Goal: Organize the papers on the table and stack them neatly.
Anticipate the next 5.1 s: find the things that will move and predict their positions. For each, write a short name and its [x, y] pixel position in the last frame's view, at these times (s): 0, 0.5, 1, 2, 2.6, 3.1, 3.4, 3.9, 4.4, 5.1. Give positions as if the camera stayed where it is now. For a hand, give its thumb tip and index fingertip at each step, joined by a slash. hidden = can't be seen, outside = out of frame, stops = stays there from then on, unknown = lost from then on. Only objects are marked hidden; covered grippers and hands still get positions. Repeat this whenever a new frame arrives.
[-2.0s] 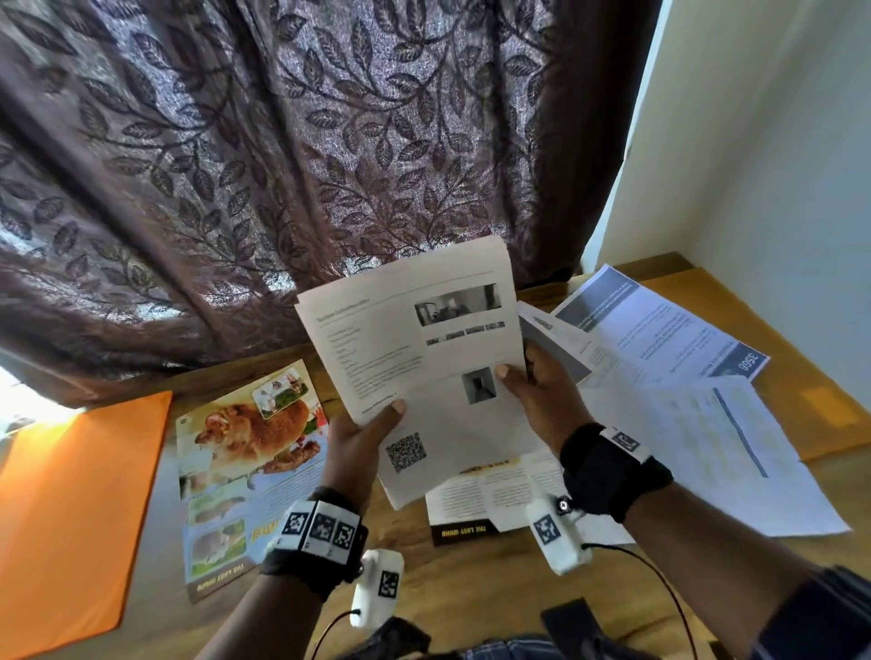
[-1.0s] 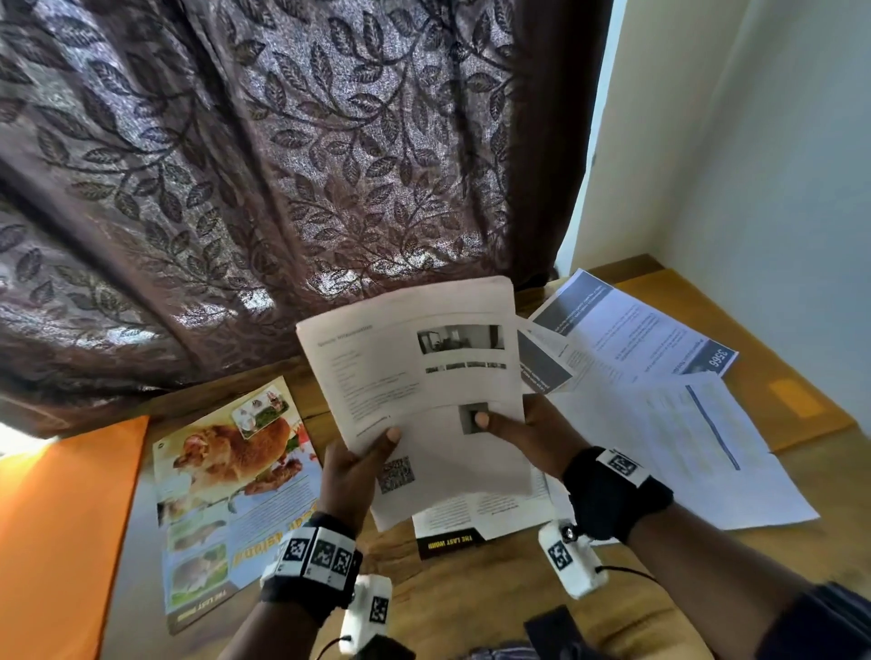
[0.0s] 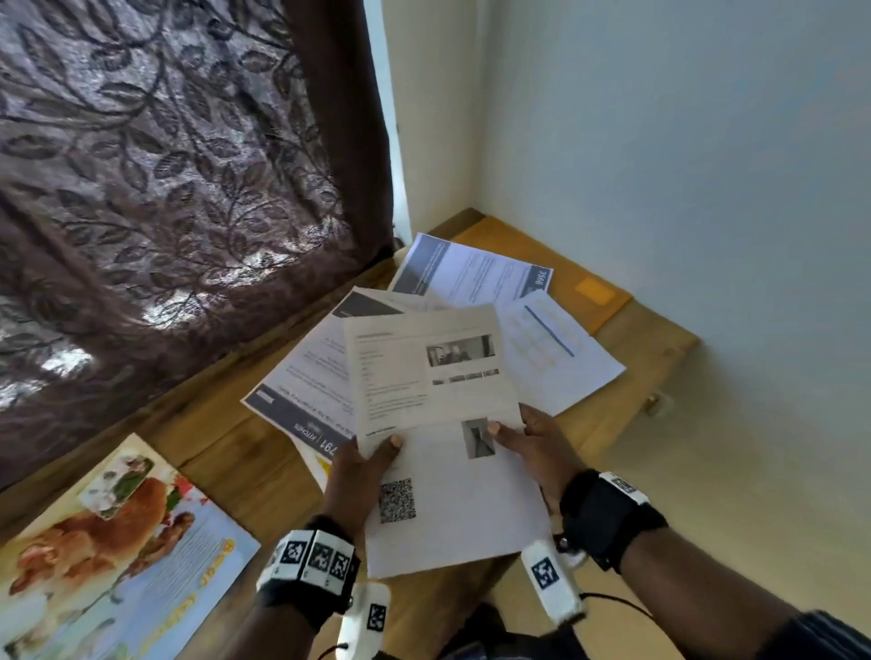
stack of white printed papers: [442, 438] [580, 465] [626, 437] [605, 361] [487, 369] [425, 362] [399, 381] [413, 390] [437, 389] [508, 359]
white sheet with yellow table and dark stripe: [551, 357] [551, 357] [512, 375] [489, 324] [478, 365] [425, 362] [393, 389] [401, 399] [426, 398] [508, 357]
left hand: [396, 437]/[396, 429] [459, 378]/[462, 371] [508, 371]/[476, 315] [417, 313]/[417, 306] [410, 360]/[411, 363] [358, 369]/[359, 356] [348, 407]/[333, 377] [369, 417]/[354, 382] [388, 428]/[378, 394] [391, 393]/[389, 388]
right hand: [493, 424]/[484, 409] [631, 484]/[628, 473] [680, 455]/[679, 446] [652, 366]/[647, 360] [541, 354]/[532, 349] [485, 358]/[475, 345] [457, 371]/[453, 348] [455, 391]/[455, 369] [466, 404]/[462, 363] [548, 359]/[540, 353]

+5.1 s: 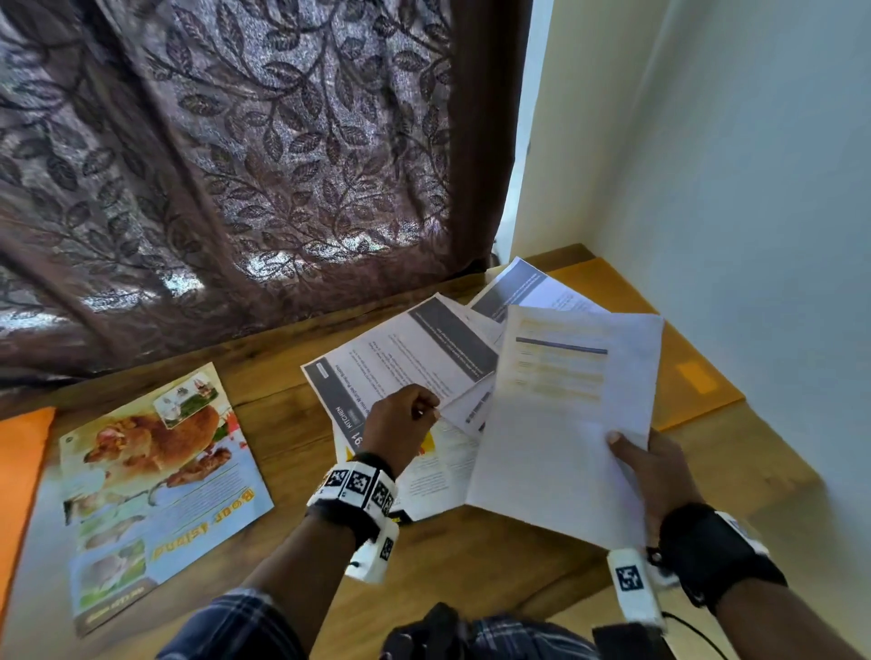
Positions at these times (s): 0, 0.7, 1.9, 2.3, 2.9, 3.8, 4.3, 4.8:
stack of white printed papers: [569, 419] [566, 439] [503, 431] [501, 436] [499, 436] [457, 416] [419, 422] [370, 425]
white sheet with yellow table and dark stripe: [569, 419] [566, 439] [503, 431] [501, 436] [499, 436] [457, 416] [419, 422] [369, 428]
sheet headed 3791 Kitchen: [399, 365] [408, 366] [385, 412] [383, 408] [387, 405] [360, 428] hidden hidden
left hand: [435, 410]/[436, 404] [411, 408]/[420, 390] [341, 404]/[312, 402] [322, 387]/[291, 382] [351, 381]/[354, 376] [358, 409]/[371, 394] [359, 429]/[361, 396] [319, 455]/[312, 419]
right hand: [614, 436]/[607, 425] [612, 449]/[606, 453] [544, 435]/[539, 417] [540, 433]/[535, 418] [541, 437]/[537, 422] [501, 409]/[498, 400] [461, 425]/[480, 388] [421, 457]/[422, 429]

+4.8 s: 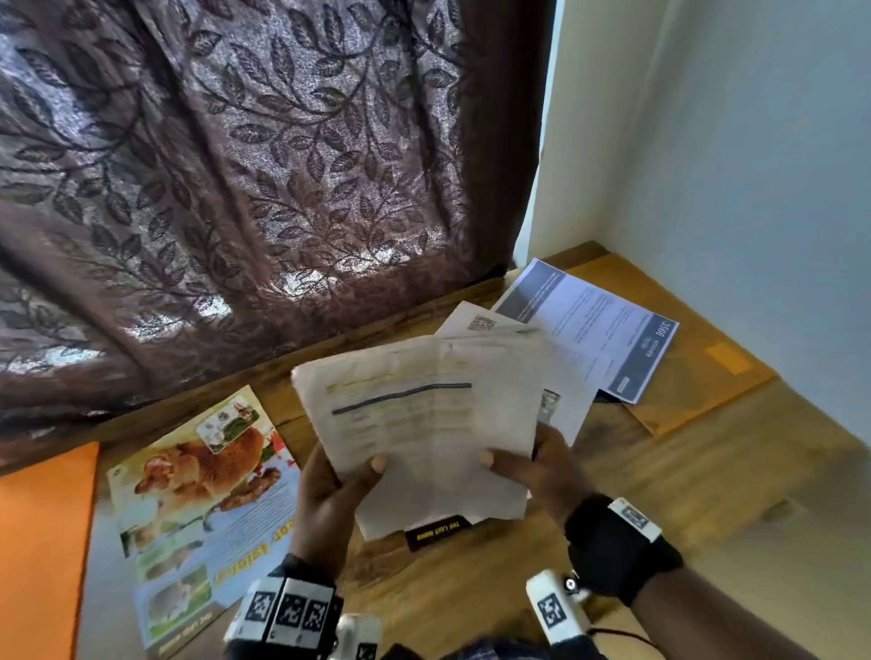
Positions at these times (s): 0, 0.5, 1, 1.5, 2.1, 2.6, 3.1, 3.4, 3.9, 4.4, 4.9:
stack of white printed papers: [429, 429] [413, 426] [313, 419] [306, 419] [368, 420] [379, 422] [379, 424] [383, 436] [358, 445] [347, 441] [383, 437]
white sheet with yellow table and dark stripe: [429, 431] [413, 429] [313, 419] [306, 419] [368, 420] [379, 422] [379, 424] [383, 436] [352, 439] [329, 398] hidden
sheet with QR code and two wide photos: [544, 374] [544, 374] [544, 374] [493, 390] [499, 385] [500, 376] [507, 370] [524, 340] [458, 416] [370, 451] [317, 438]
left hand: [384, 462]/[371, 428] [390, 483]/[389, 451] [298, 467]/[297, 452] [295, 461]/[286, 451] [343, 448]/[342, 440] [347, 454]/[349, 440] [348, 448]/[348, 441] [352, 447]/[349, 445] [339, 438]/[348, 440] [340, 431]/[353, 441] [335, 443]/[341, 438]
right hand: [482, 455]/[480, 428] [464, 465]/[461, 444] [493, 447]/[490, 456] [565, 408]/[576, 437] [579, 419]/[585, 428] [559, 405]/[574, 409] [581, 381]/[583, 378] [631, 350]/[628, 367] [557, 366]/[558, 372] [432, 353]/[434, 354] [409, 347]/[422, 325]

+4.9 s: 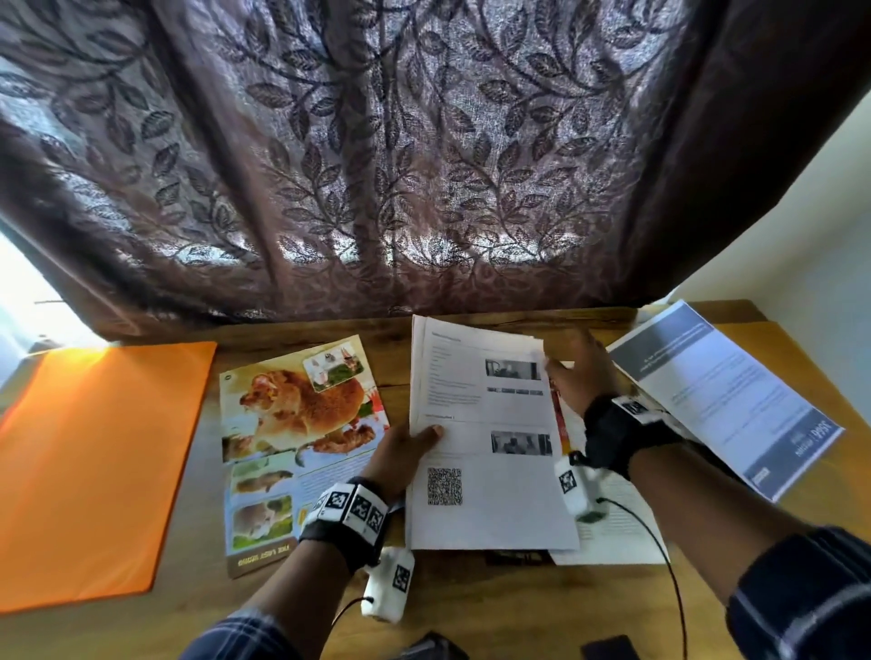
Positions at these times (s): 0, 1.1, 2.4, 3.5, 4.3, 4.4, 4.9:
stack of white printed papers: [487, 438] [596, 417] [593, 387] [548, 407] [538, 374] [548, 376] [593, 406]
sheet with QR code and two wide photos: [487, 438] [596, 420] [598, 388] [562, 407] [544, 374] [552, 376] [597, 407]
sheet headed 3566 Kitchen: [724, 399] [724, 399] [724, 399] [736, 387] [710, 448] [707, 479] [697, 486]
left hand: [441, 428]/[445, 423] [552, 422]/[540, 388] [578, 443]/[561, 423] [538, 455]/[563, 433] [530, 417]/[526, 404] [542, 417]/[536, 404] [568, 435]/[556, 407]
right hand: [542, 356]/[557, 337] [662, 410]/[663, 373] [671, 440]/[648, 426] [652, 402]/[673, 365] [715, 508]/[710, 510] [743, 546]/[740, 545] [802, 499]/[836, 498]

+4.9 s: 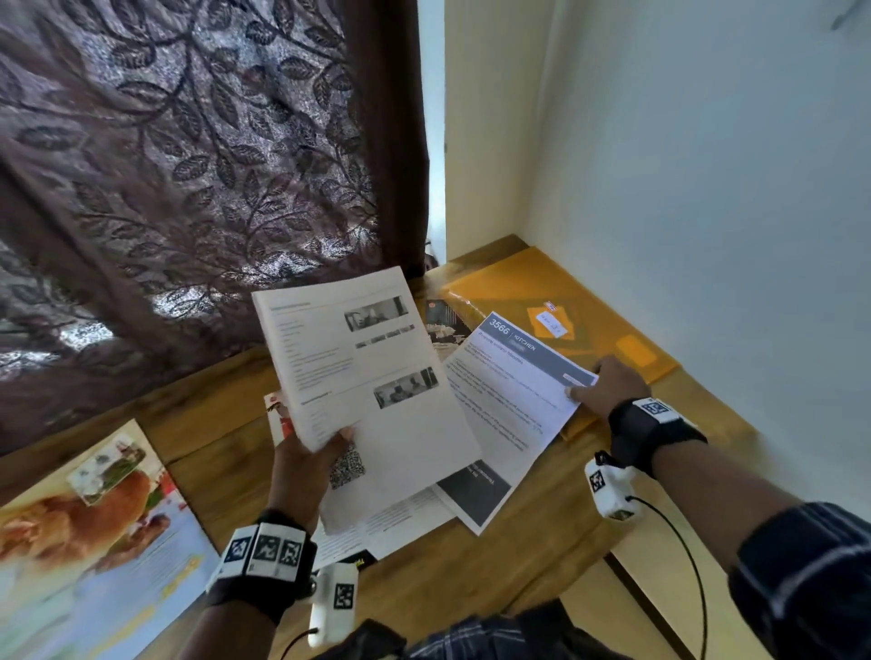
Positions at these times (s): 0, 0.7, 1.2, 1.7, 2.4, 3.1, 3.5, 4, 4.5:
stack of white printed papers: [367, 395] [402, 432] [403, 433] [393, 448] [410, 435] [357, 369] [363, 396] [360, 391] [348, 381]
sheet with QR code and two wide photos: [367, 395] [400, 431] [399, 432] [388, 447] hidden hidden hidden hidden hidden
sheet headed 3566 Kitchen: [504, 415] [500, 396] [539, 313] [477, 368] [407, 436] [353, 374] [359, 400] [358, 393] [348, 384]
left hand: [349, 433]/[336, 410] [366, 459]/[360, 436] [366, 460]/[356, 434] [353, 445]/[355, 432] [358, 446]/[358, 429] [303, 409]/[293, 388] [303, 430]/[294, 398] [311, 430]/[306, 413] [319, 459]/[307, 437]
right hand: [568, 392]/[592, 379] [514, 403]/[514, 386] [568, 327]/[569, 320] [510, 377]/[512, 371] [443, 406]/[453, 390] [403, 360]/[395, 340] [392, 381]/[379, 346] [379, 403]/[376, 377] [396, 408]/[390, 395]

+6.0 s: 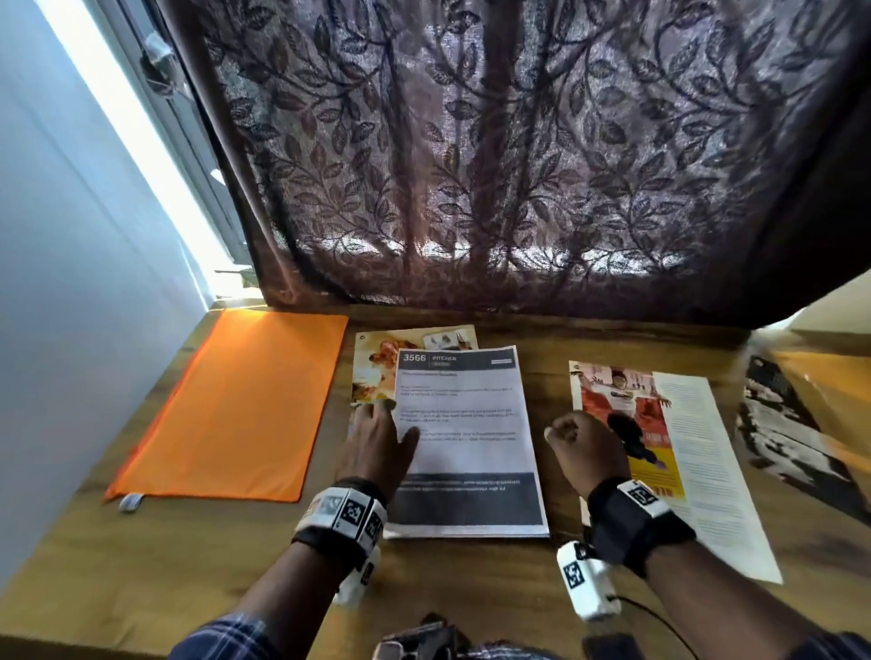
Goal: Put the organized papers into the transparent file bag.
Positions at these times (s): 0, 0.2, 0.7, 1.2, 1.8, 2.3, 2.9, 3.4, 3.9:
transparent orange file bag: [830, 408] [830, 408] [830, 408] [830, 408] outside outside outside [776, 418] [553, 392]
left hand: [417, 428]/[396, 407] [479, 423]/[466, 406] [704, 451]/[699, 431] outside/[856, 475] outside outside [836, 417]/outside [636, 400]/[690, 378] [443, 348]/[434, 328]
right hand: [548, 432]/[555, 435] [587, 439]/[591, 438] [800, 474]/[799, 456] outside outside outside outside [730, 393]/[754, 369] [596, 361]/[602, 348]

